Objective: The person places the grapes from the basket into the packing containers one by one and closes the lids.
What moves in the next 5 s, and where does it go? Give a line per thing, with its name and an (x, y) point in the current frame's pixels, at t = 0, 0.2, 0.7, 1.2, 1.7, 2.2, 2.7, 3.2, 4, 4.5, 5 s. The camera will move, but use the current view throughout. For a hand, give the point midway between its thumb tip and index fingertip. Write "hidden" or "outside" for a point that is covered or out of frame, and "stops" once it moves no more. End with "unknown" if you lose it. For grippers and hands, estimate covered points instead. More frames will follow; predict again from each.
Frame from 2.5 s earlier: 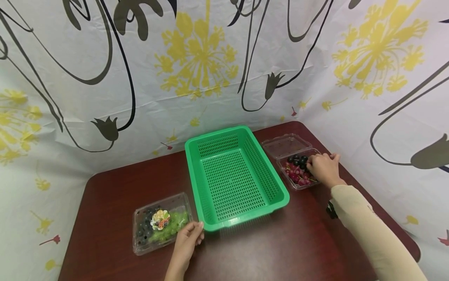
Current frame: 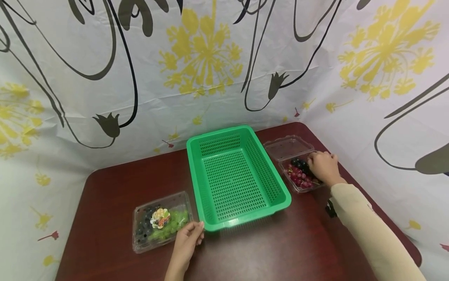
bunch of black grapes: (302, 165) (311, 171) stops
left hand: (209, 226) (209, 226) (209, 226) (208, 225) (207, 224) (208, 225) (208, 224) (209, 228) (267, 233) (289, 225) (297, 214)
right hand: (314, 158) (317, 148) (319, 140) (316, 144) (313, 144) (314, 148) (315, 152) (318, 147) (322, 148) (324, 142) (331, 139)

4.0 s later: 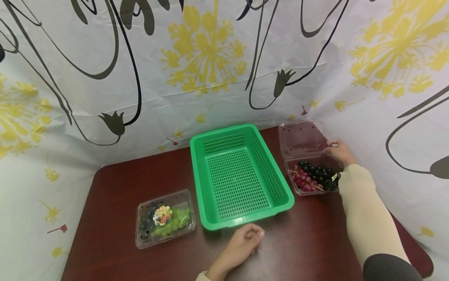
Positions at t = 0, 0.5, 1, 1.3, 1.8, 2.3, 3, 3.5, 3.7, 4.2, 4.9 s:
clear plastic clamshell container with hinged lid: (309, 159) (310, 160) (311, 162) (313, 164) (316, 167) (318, 172) (318, 174) stops
left hand: (268, 235) (291, 227) (300, 216) (301, 210) (304, 200) (305, 196) (308, 195) stops
right hand: (329, 149) (331, 142) (338, 139) (343, 137) (350, 138) (358, 146) (347, 165) (348, 173) (349, 173) (351, 176) (349, 184)

